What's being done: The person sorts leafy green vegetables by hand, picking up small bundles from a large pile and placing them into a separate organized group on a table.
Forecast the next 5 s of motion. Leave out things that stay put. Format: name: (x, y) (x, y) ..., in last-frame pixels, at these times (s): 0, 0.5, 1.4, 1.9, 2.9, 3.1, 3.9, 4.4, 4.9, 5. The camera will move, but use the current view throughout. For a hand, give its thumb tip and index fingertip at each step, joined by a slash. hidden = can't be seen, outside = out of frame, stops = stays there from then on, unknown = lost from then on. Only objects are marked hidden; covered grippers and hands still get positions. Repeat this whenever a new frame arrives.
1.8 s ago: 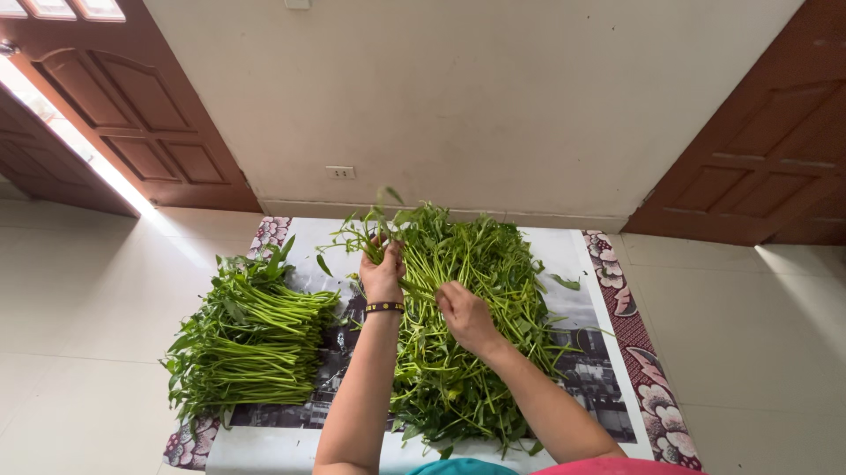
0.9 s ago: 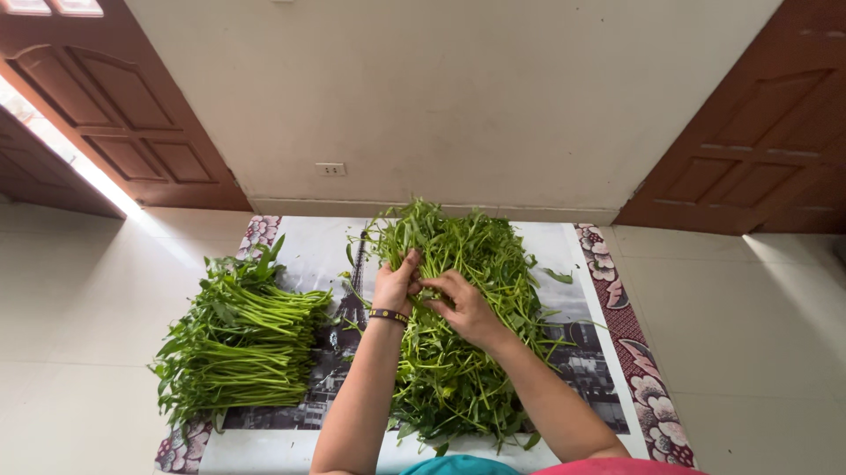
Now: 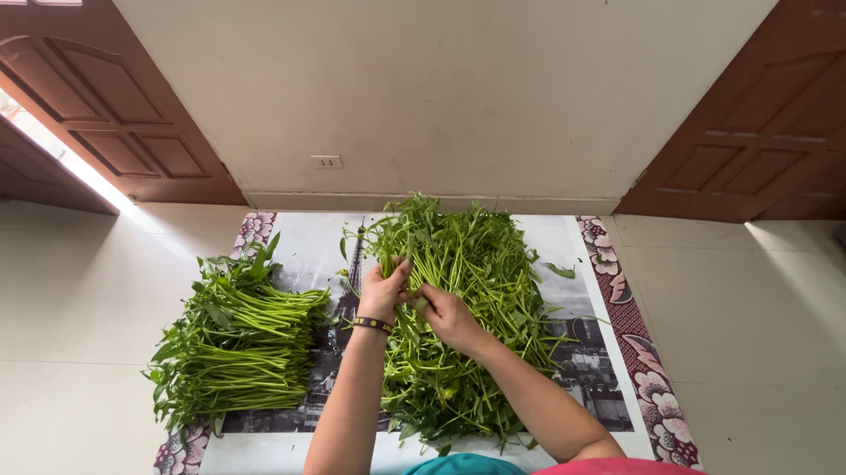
small bunch of leafy green stems: (390, 259) (338, 264) (388, 256) (405, 257) (411, 253) (385, 246) (361, 258) (375, 258) (364, 255) (354, 255)
left hand: (405, 263)/(405, 262) (346, 260)/(353, 261) (405, 256)/(402, 253) (423, 263)/(423, 260) (422, 262)/(423, 261) (400, 250)/(398, 248) (375, 250)/(382, 252) (392, 256)/(391, 255) (377, 253)/(383, 251) (368, 252)/(372, 249)
right hand: (418, 304)/(417, 301) (431, 280)/(434, 277) (458, 302)/(456, 301) (442, 285)/(445, 285) (434, 258)/(434, 256) (434, 285)/(434, 286) (495, 252)/(485, 263) (464, 271)/(470, 271) (463, 318)/(461, 304) (464, 280)/(467, 286)

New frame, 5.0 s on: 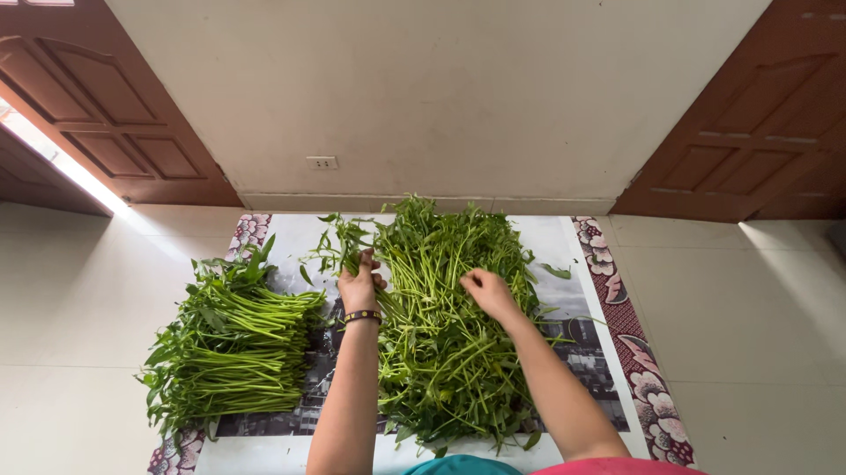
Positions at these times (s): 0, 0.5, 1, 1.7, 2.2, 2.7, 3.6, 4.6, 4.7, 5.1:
small bunch of leafy green stems: (352, 257) (408, 259) (391, 252) (417, 253) (383, 250) (358, 257) (353, 267) (407, 267) (400, 265) (399, 265)
left hand: (366, 254)/(370, 252) (428, 267)/(429, 261) (413, 256)/(411, 253) (436, 266)/(438, 265) (400, 253)/(403, 248) (361, 252)/(369, 247) (366, 262)/(376, 256) (426, 277)/(427, 272) (418, 272)/(416, 268) (420, 275)/(419, 270)
right hand: (461, 283)/(464, 288) (439, 289)/(444, 289) (434, 296)/(436, 296) (460, 231)/(460, 227) (434, 311)/(435, 310) (458, 297)/(447, 292) (451, 276)/(459, 278) (440, 273)/(440, 274) (438, 285)/(439, 288) (437, 282)/(440, 281)

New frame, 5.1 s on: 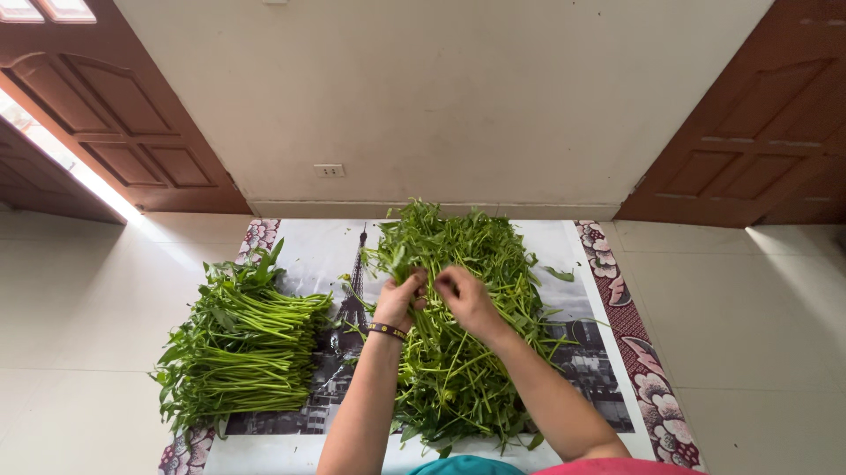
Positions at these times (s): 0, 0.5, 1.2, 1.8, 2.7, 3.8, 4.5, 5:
small bunch of leafy green stems: (400, 267) (395, 260) (356, 269) (392, 264) (400, 264) (379, 256) (381, 271) (383, 275)
left hand: (421, 275)/(420, 271) (407, 269)/(411, 269) (372, 266)/(376, 266) (412, 270)/(407, 267) (417, 274)/(414, 274) (397, 265)/(394, 260) (394, 268)/(397, 266) (398, 272)/(402, 271)
right hand: (438, 283)/(441, 282) (424, 313)/(427, 318) (424, 283)/(431, 278) (429, 302)/(433, 297) (430, 280)/(427, 281) (425, 293)/(422, 300) (457, 271)/(451, 281) (461, 275)/(455, 282)

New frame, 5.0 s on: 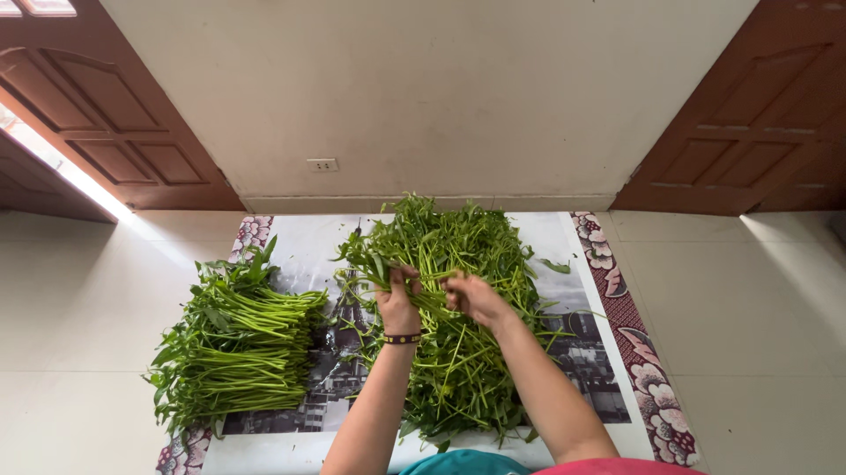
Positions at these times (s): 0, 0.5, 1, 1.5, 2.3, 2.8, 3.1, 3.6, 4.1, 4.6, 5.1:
small bunch of leafy green stems: (379, 272) (355, 270) (345, 274) (412, 269) (404, 270) (407, 272) (400, 272) (369, 274) (389, 271) (378, 272) (402, 272)
left hand: (394, 269)/(399, 268) (362, 266)/(369, 265) (359, 268)/(360, 269) (432, 273)/(434, 272) (422, 279)/(423, 276) (426, 280)/(425, 279) (415, 284)/(416, 280) (379, 268)/(384, 271) (406, 270)/(410, 271) (397, 275)/(400, 269) (422, 280)/(420, 276)
right hand: (458, 271)/(452, 278) (434, 309)/(435, 311) (436, 273)/(441, 276) (445, 300)/(446, 300) (442, 274)/(442, 266) (456, 265)/(454, 270) (426, 295)/(424, 299) (461, 274)/(455, 278) (453, 299)/(456, 300) (449, 304)/(449, 305) (442, 302)/(452, 295)

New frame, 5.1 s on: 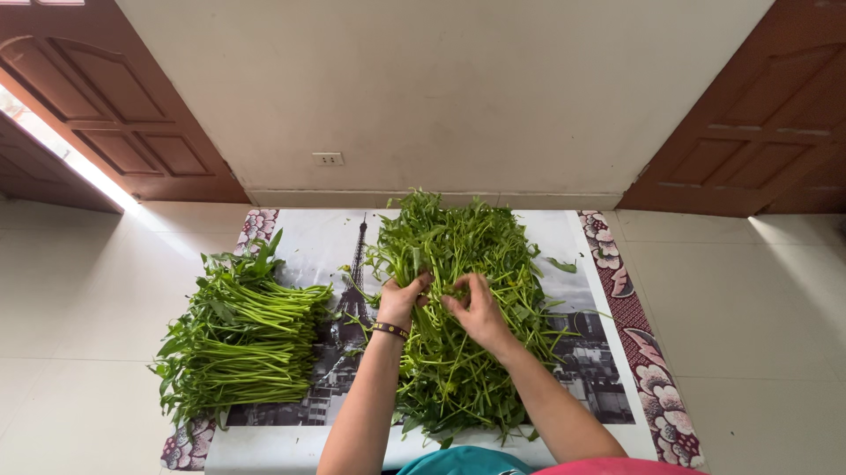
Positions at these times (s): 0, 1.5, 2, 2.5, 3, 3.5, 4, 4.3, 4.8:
small bunch of leafy green stems: (406, 268) (358, 268) (381, 266) (396, 265) (388, 262) (358, 268) (369, 272) (387, 256) (394, 257)
left hand: (425, 276)/(423, 272) (374, 272)/(379, 270) (397, 263)/(400, 261) (415, 274)/(415, 270) (410, 264)/(407, 264) (372, 263)/(378, 266) (388, 269)/(391, 267) (406, 260)/(407, 254) (413, 262)/(411, 270)
right hand: (446, 298)/(456, 292) (420, 273)/(426, 273) (434, 302)/(437, 302) (426, 270)/(428, 267) (434, 287)/(429, 284) (458, 255)/(453, 265) (445, 269)/(449, 270) (453, 276)/(459, 274) (474, 274)/(476, 274)

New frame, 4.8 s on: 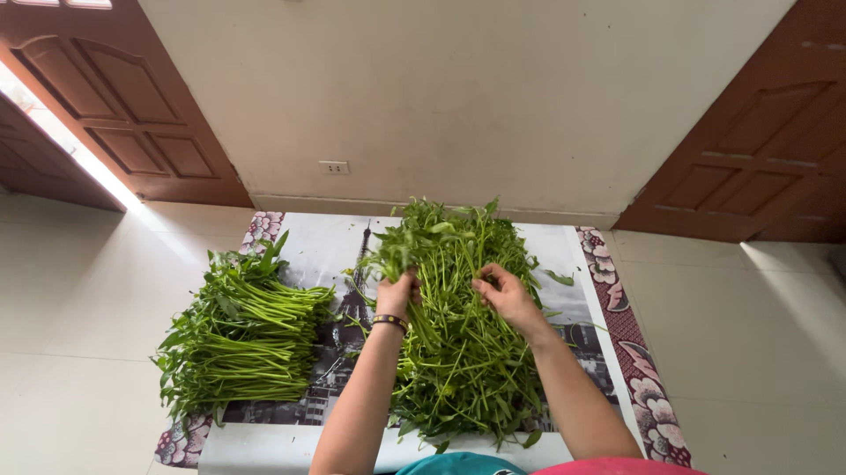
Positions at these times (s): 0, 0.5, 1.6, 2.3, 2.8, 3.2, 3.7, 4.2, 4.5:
small bunch of leafy green stems: (395, 264) (404, 263) (404, 269) (364, 271) (363, 273) (385, 279) (398, 278) (379, 269) (358, 263)
left hand: (413, 270)/(411, 278) (419, 270)/(415, 264) (423, 274)/(423, 272) (382, 267)/(386, 268) (379, 272)/(382, 271) (406, 277)/(407, 280) (418, 283)/(418, 282) (401, 271)/(402, 270) (377, 255)/(379, 256)
right hand: (474, 283)/(475, 283) (455, 303)/(456, 302) (448, 290)/(447, 293) (423, 324)/(421, 337) (461, 277)/(461, 284) (448, 305)/(455, 309) (438, 285)/(433, 287) (436, 306)/(432, 299) (424, 292)/(426, 298)

